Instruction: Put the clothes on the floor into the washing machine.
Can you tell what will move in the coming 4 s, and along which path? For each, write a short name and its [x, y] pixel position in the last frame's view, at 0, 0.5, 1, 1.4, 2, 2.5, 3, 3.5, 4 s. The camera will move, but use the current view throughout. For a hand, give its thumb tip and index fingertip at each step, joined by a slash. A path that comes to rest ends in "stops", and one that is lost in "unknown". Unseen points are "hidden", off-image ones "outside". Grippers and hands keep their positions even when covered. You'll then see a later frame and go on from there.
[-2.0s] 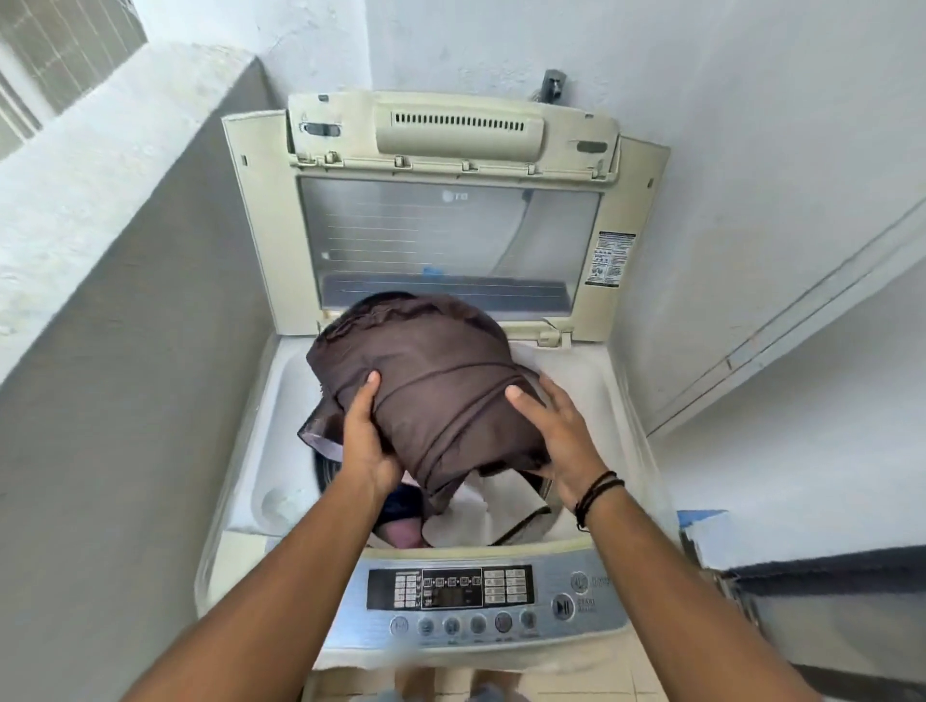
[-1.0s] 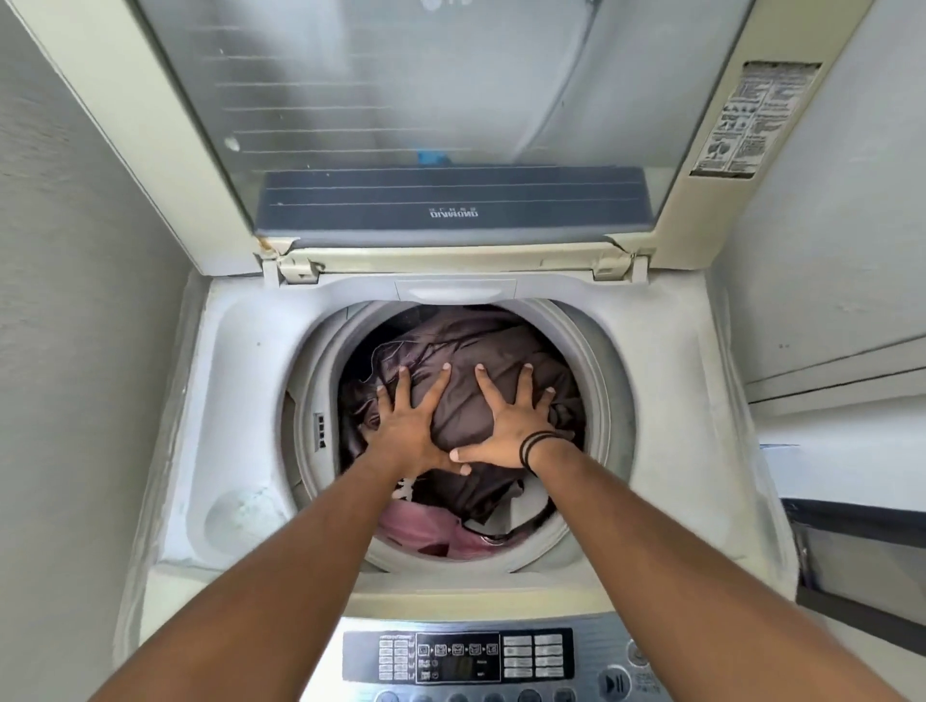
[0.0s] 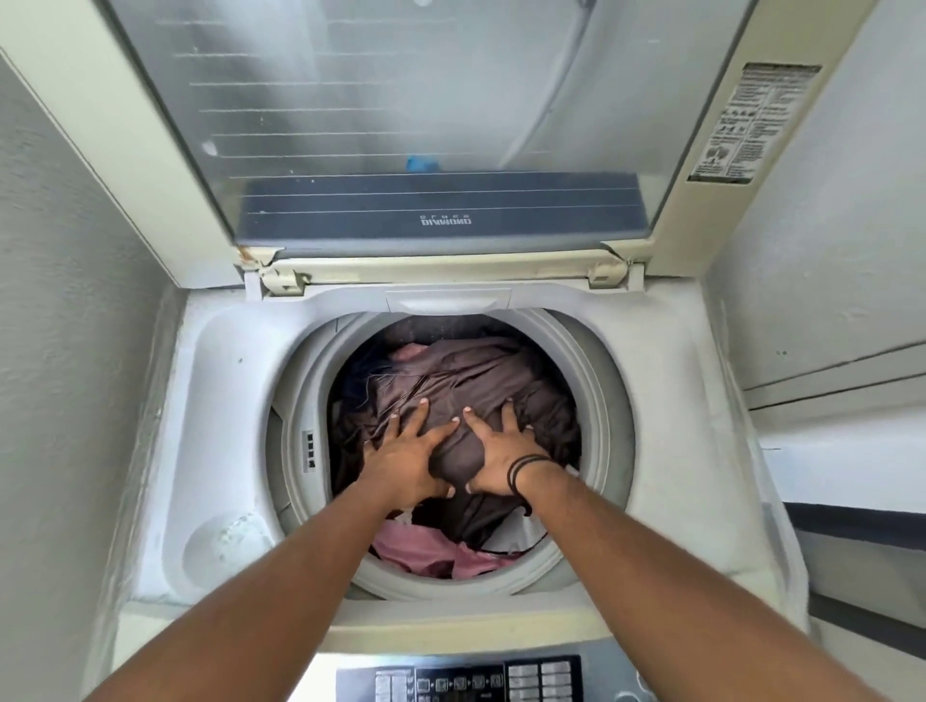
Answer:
dark brown cloth: [463, 412] [459, 479] stops
left hand: [452, 495]/[454, 417] [631, 487]/[619, 386] outside outside outside outside outside outside outside
right hand: [467, 491]/[467, 408] [631, 493]/[643, 440] outside outside outside outside outside outside outside

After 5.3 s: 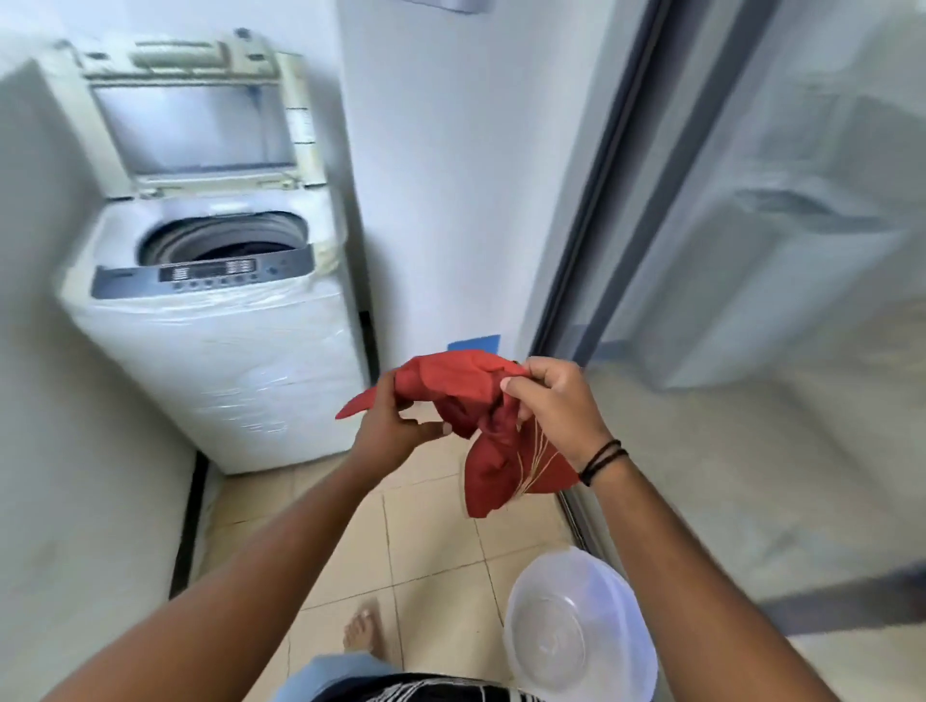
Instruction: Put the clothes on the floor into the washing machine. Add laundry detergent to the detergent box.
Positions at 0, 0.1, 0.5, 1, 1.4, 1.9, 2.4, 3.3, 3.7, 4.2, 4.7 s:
red cloth with gold leaf pattern: [477, 412] [429, 391] [251, 307] [207, 241] [182, 189] [163, 143] [222, 222] [242, 267] [244, 276] [235, 262] [244, 269]
left hand: [450, 428]/[414, 380] [398, 396]/[362, 377] [210, 310]/[201, 321] [175, 277]/[148, 256] [128, 218]/[127, 208] [125, 176]/[129, 172] [208, 248]/[212, 249] [226, 300]/[251, 300] [236, 310]/[252, 310] [242, 262]/[240, 266] [224, 201]/[234, 216]
right hand: [507, 386]/[515, 405] [452, 360]/[465, 381] [294, 266]/[309, 284] [242, 191]/[247, 201] [219, 133]/[221, 143] [204, 108]/[208, 119] [246, 245]/[254, 236] [247, 303]/[248, 272] [247, 317]/[251, 285] [243, 281]/[251, 268] [228, 200]/[233, 192]

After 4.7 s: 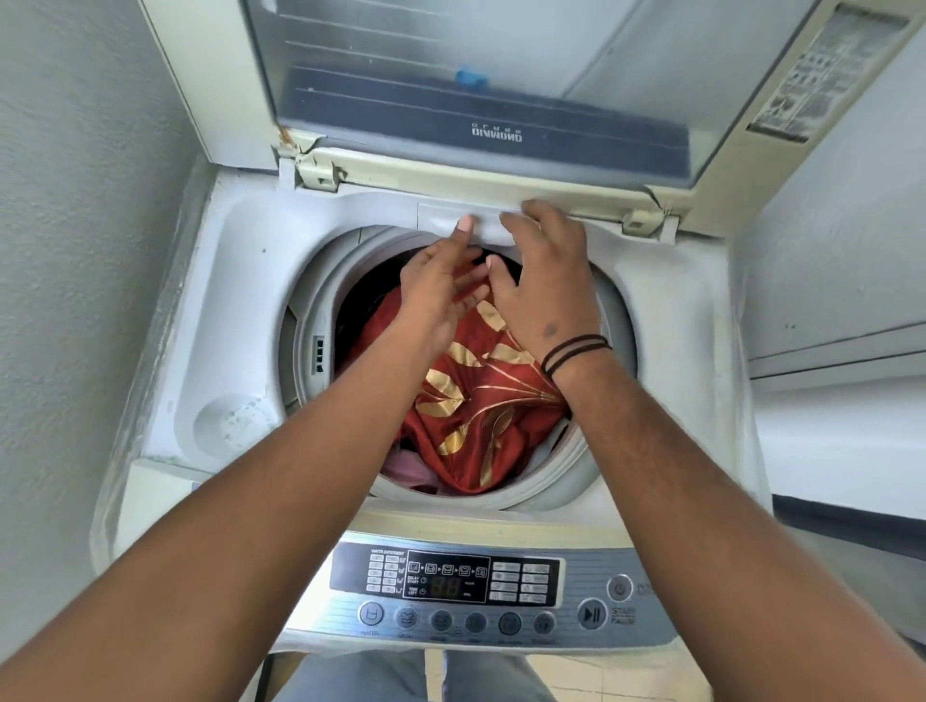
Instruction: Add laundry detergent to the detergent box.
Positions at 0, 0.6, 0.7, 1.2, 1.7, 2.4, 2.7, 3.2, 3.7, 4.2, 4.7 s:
white detergent drawer: [470, 224] [472, 223] [470, 221] [468, 222] [472, 226] [475, 252] [473, 252] [475, 307] [475, 307] hidden hidden
left hand: [472, 226]/[475, 248] [481, 218]/[473, 237] [476, 213]/[477, 231] [460, 210]/[467, 225] [459, 219]/[458, 236] [455, 266]/[453, 274] [455, 265]/[453, 273] [388, 314]/[385, 314] unknown
right hand: [496, 257]/[506, 222] [514, 198]/[507, 190] [516, 193]/[506, 186] [514, 191]/[504, 186] [525, 193]/[512, 196] [534, 191]/[501, 173] [541, 206]/[502, 176] [472, 209]/[484, 185] unknown

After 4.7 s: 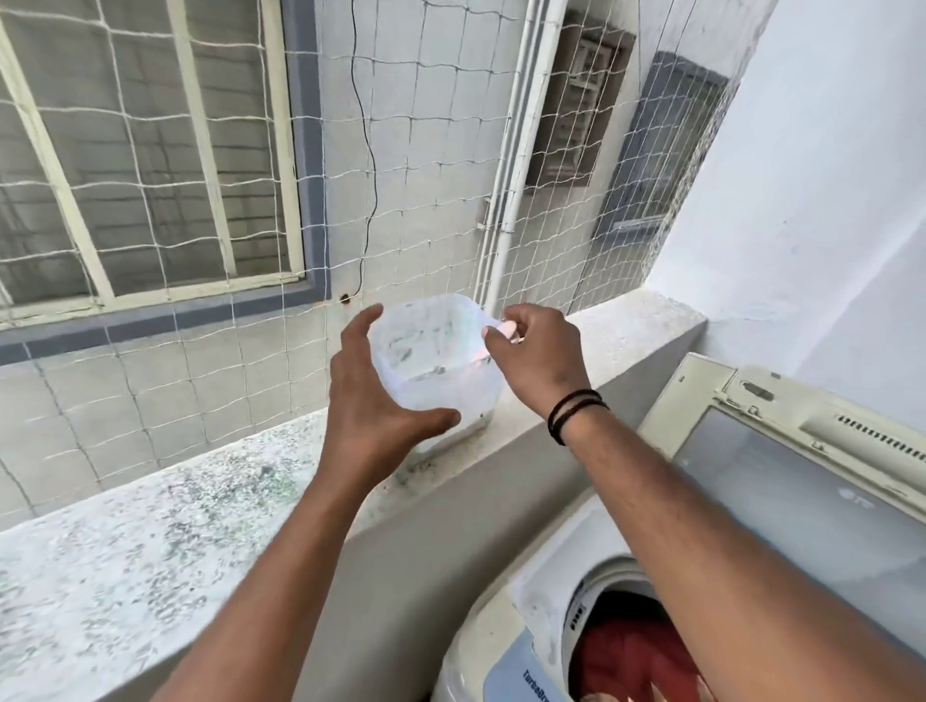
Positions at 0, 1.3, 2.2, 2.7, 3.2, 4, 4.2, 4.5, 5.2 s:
translucent plastic detergent tub: [431, 369] [692, 547] [696, 589] [690, 587] [684, 599] [650, 551] [637, 538] [617, 537] [606, 569]
pink plastic spoon: [492, 342] [822, 559] [801, 620] [755, 639] [746, 637] [782, 622] [832, 612] [871, 626] [786, 660]
left hand: [455, 419]/[385, 308] [727, 623]/[702, 473] [730, 669]/[714, 510] [712, 661]/[694, 507] [718, 667]/[699, 517] [698, 628]/[643, 487] [692, 609]/[630, 481] [684, 600]/[613, 489] [685, 636]/[615, 527]
right hand: [489, 326]/[503, 319] [795, 547]/[776, 522] [819, 616]/[784, 660] [764, 613]/[754, 669] [780, 621]/[741, 633] [853, 639]/[807, 632] [916, 639]/[870, 630] outside/[919, 648] [816, 668]/[797, 666]

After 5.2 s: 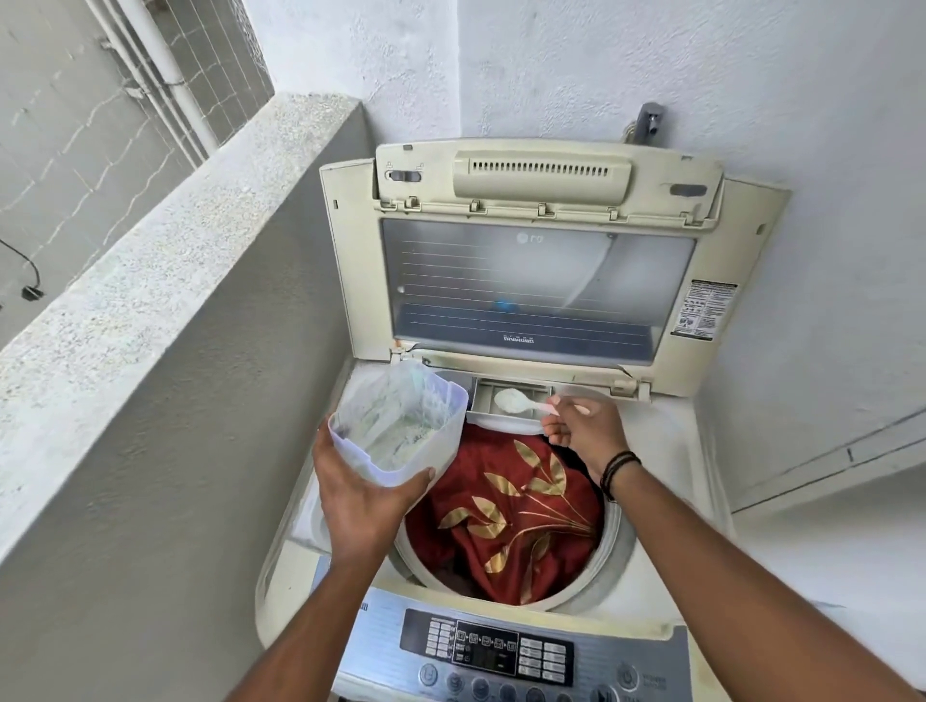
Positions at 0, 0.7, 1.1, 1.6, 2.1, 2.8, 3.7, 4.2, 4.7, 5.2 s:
translucent plastic detergent tub: [399, 424] [409, 433] [425, 435] [443, 466] [450, 478] [426, 446] [411, 427] [421, 434] stops
pink plastic spoon: [538, 407] [536, 406] [516, 386] [444, 507] [467, 491] [457, 488] [540, 388] [541, 408] [535, 418] [539, 416]
left hand: [435, 470]/[339, 416] [438, 486]/[347, 416] [453, 492]/[359, 405] [468, 535]/[379, 431] [475, 549]/[389, 437] [452, 509]/[356, 415] [442, 478]/[350, 418] [446, 486]/[359, 418] [447, 493]/[358, 423] [445, 497]/[359, 424]
right hand: [555, 400]/[548, 404] [551, 417]/[542, 405] [560, 386]/[540, 388] [467, 507]/[443, 492] [488, 495]/[469, 484] [483, 474]/[465, 480] [579, 389]/[562, 388] [555, 403]/[548, 406] [548, 423]/[541, 412] [556, 421]/[548, 413]

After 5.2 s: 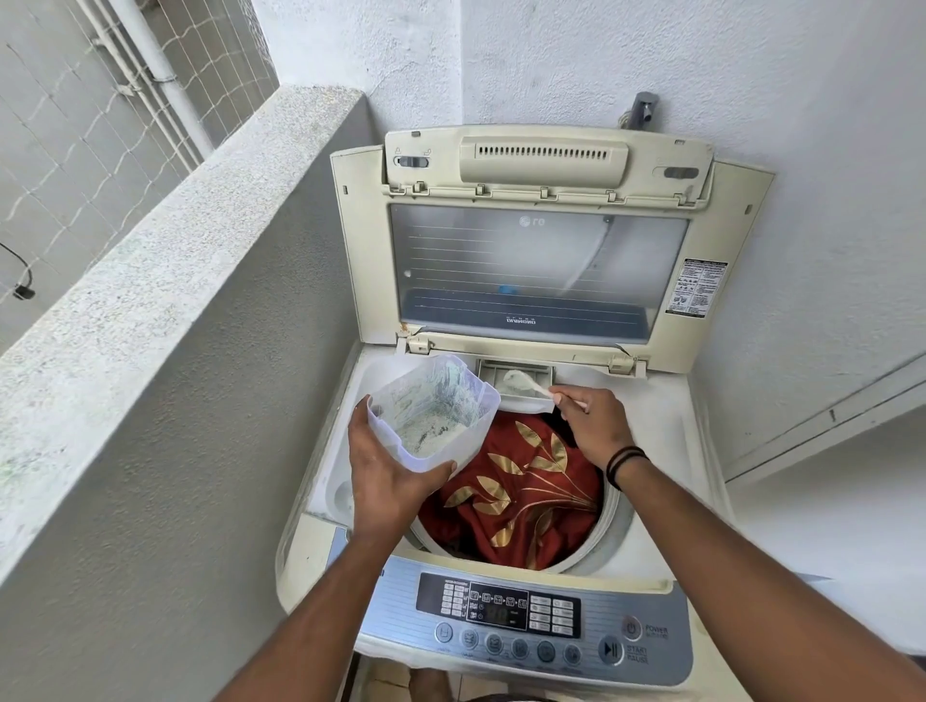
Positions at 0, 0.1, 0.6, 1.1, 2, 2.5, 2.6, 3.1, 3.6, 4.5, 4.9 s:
translucent plastic detergent tub: [431, 414] [433, 414] [446, 419] [472, 437] [452, 418] [465, 406] [477, 413] [485, 408] [486, 413] [474, 422] [443, 413]
pink plastic spoon: [543, 391] [551, 392] [517, 384] [482, 472] [486, 444] [500, 418] [504, 425] [486, 446] [501, 409] [475, 464] [492, 437]
left hand: [457, 465]/[372, 399] [459, 466]/[374, 398] [474, 473]/[387, 391] [498, 501]/[419, 403] [481, 473]/[388, 390] [493, 461]/[404, 374] [502, 473]/[423, 376] [505, 466]/[433, 370] [499, 465]/[435, 374] [493, 482]/[411, 385] [470, 470]/[371, 393]
right hand: [559, 395]/[550, 389] [567, 391]/[556, 390] [557, 381]/[543, 381] [485, 464]/[473, 464] [520, 429]/[505, 439] [532, 402]/[522, 410] [520, 410]/[511, 419] [504, 433]/[493, 444] [524, 421]/[505, 397] [501, 462]/[492, 465] [526, 444]/[513, 443]

